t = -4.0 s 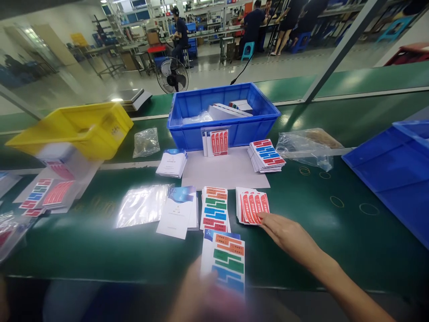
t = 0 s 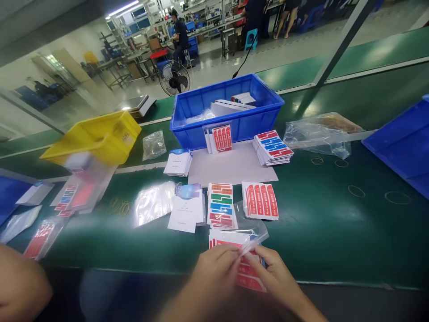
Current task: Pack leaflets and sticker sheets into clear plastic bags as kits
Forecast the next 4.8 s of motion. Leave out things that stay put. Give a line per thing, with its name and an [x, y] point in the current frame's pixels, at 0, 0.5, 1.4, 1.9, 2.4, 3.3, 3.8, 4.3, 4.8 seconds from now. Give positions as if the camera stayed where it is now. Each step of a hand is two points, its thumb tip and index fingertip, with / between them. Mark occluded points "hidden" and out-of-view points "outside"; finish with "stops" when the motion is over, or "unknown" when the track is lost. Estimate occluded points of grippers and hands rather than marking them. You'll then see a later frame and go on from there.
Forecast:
red sticker sheet: [245, 267] [251, 275] [254, 263] [258, 259] [271, 258] [259, 280] [259, 281] [250, 274] [238, 277]
clear plastic bag: [248, 235] [245, 236] [243, 257] [201, 249] [203, 251] [206, 254] [208, 251] [205, 252] [215, 263]
left hand: [236, 259]/[247, 260] [243, 263]/[242, 278] [244, 273]/[249, 282] [195, 254]/[196, 273] unknown
right hand: [243, 253]/[233, 250] [246, 259]/[245, 270] [256, 258]/[253, 264] [268, 257]/[261, 244] [267, 260]/[259, 252] [263, 270]/[253, 266] [260, 270]/[250, 267] [252, 263]/[241, 258] [245, 270]/[235, 268]

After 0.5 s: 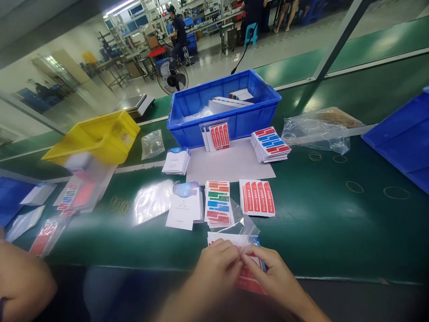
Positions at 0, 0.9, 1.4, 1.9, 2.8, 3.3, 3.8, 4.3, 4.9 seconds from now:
red sticker sheet: [246, 271] [246, 258] [251, 254] [265, 253] [255, 276] [255, 276] [246, 269] [234, 273] [208, 264]
clear plastic bag: [240, 233] [236, 252] [193, 243] [198, 246] [203, 250] [206, 248] [202, 249] [212, 259] [208, 264]
left hand: [238, 259]/[236, 274] [239, 269]/[243, 277] [189, 250]/[190, 268] unknown
right hand: [241, 255]/[241, 266] [250, 254]/[247, 260] [263, 253]/[257, 240] [262, 256]/[255, 248] [257, 266]/[249, 262] [255, 266]/[246, 263] [247, 259]/[238, 255] [240, 266]/[232, 264] [238, 297]/[230, 260]

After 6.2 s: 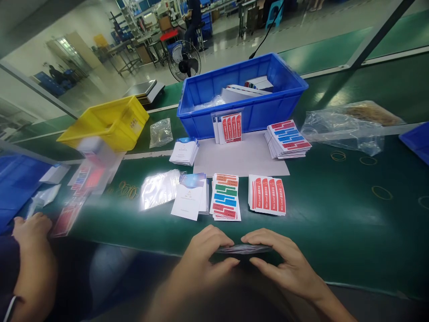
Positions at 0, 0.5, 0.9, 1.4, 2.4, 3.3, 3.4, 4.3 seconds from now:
red sticker sheet: [244, 250] [243, 250] [242, 254] [240, 201] [229, 128] stops
clear plastic bag: [244, 250] [243, 250] [242, 254] [237, 201] [227, 128] stops
white and blue leaflet: [188, 196] [188, 196] [188, 196] [188, 196] [174, 221] [191, 223] [203, 227] [230, 238]
multicolored sticker sheet: [225, 196] [225, 196] [225, 196] [225, 196] [226, 197] [224, 237] [219, 248] [226, 243]
left hand: [236, 259]/[236, 253] [226, 256]/[229, 265] [239, 261]/[243, 260] [189, 211]/[181, 199] [164, 215]/[162, 206] [174, 218]/[181, 211] [187, 221]/[196, 214] [220, 235]/[223, 227]
right hand: [253, 255]/[247, 246] [262, 252]/[257, 256] [248, 256]/[241, 260] [239, 177]/[238, 181] [232, 185]/[231, 181] [234, 205]/[247, 212] [227, 219]/[240, 225] [274, 212]/[273, 196]

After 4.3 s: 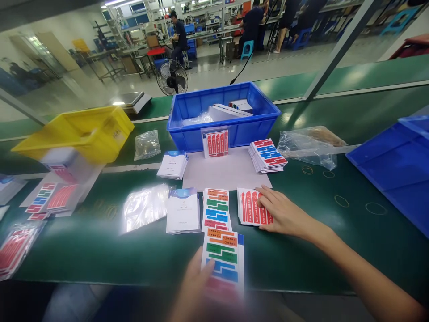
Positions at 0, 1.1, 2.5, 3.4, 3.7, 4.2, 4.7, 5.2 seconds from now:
red sticker sheet: [256, 207] [229, 259] [238, 252] [228, 275] [228, 278] [227, 275] [230, 283] [262, 262]
clear plastic bag: hidden hidden [146, 204] [218, 232] [215, 240] [213, 262] [209, 257] [131, 273]
left hand: [215, 256]/[217, 245] [220, 271]/[233, 258] [141, 211]/[142, 214] [219, 262]/[221, 272] [215, 265]/[218, 278] [217, 284]/[222, 294] [217, 273]/[217, 288] [121, 291]/[120, 307]
right hand: [262, 224]/[260, 209] [243, 261]/[240, 233] [244, 244]/[244, 228] [225, 260]/[220, 268] [222, 264]/[220, 278] [227, 261]/[227, 273] [224, 264]/[225, 280] [259, 266]/[262, 238]

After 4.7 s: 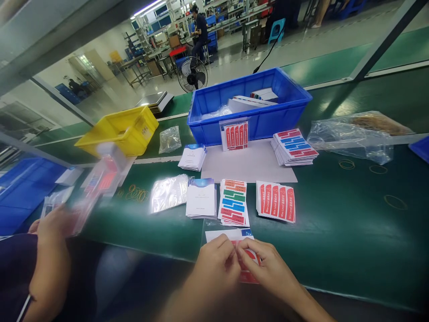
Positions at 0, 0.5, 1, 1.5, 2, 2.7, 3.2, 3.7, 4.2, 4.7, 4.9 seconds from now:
red sticker sheet: [243, 260] [278, 250] [269, 261] [264, 281] [259, 277] [242, 266] [214, 258] [250, 257] [247, 258] [240, 252] [235, 233]
clear plastic bag: [225, 239] [159, 236] [204, 246] [209, 249] [210, 241] [219, 249] [214, 258] [250, 257] [247, 258] [240, 252] [233, 232]
left hand: [231, 253]/[232, 265] [152, 247]/[152, 258] [211, 252]/[215, 262] [232, 256]/[236, 264] [235, 257]/[240, 261] [232, 257]/[235, 269] [205, 255]/[202, 273] [235, 262]/[231, 239] [237, 255]/[240, 262] [236, 251]/[242, 258] [224, 232]/[219, 212]
right hand: [239, 247]/[240, 261] [276, 255]/[282, 230] [270, 258]/[259, 248] [267, 271]/[257, 269] [259, 267]/[251, 264] [257, 254]/[244, 251] [245, 282]/[242, 253] [261, 262]/[256, 263] [264, 262]/[250, 262] [245, 252]/[235, 260] [242, 215]/[234, 220]

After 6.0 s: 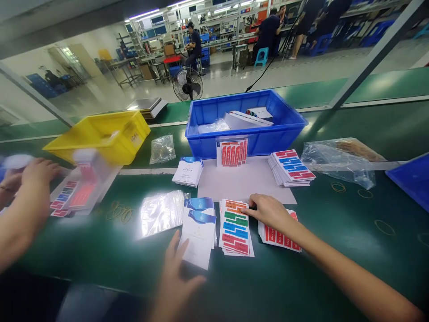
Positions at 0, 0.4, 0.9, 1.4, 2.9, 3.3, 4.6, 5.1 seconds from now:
white and blue leaflet: [198, 238] [197, 239] [203, 252] [237, 276] hidden [246, 300] hidden hidden
multicolored sticker sheet: [235, 227] [235, 228] [229, 280] [227, 281] hidden hidden hidden hidden
red sticker sheet: [282, 233] [282, 233] [282, 233] [278, 227] [235, 285] hidden [257, 281] [262, 291]
clear plastic bag: hidden hidden hidden hidden hidden hidden [165, 213] [234, 259]
left hand: [196, 267]/[188, 242] [187, 251]/[186, 257] [187, 266]/[190, 252] [217, 284]/[215, 266] [233, 297]/[230, 275] [247, 305]/[254, 299] [165, 220]/[160, 231] [255, 292]/[255, 304]
right hand: [242, 206]/[251, 209] [244, 210]/[248, 211] [242, 239]/[256, 247] [269, 237]/[272, 225] [265, 296]/[262, 261] [255, 292]/[248, 281] [274, 272]/[270, 240] [260, 287]/[249, 290]

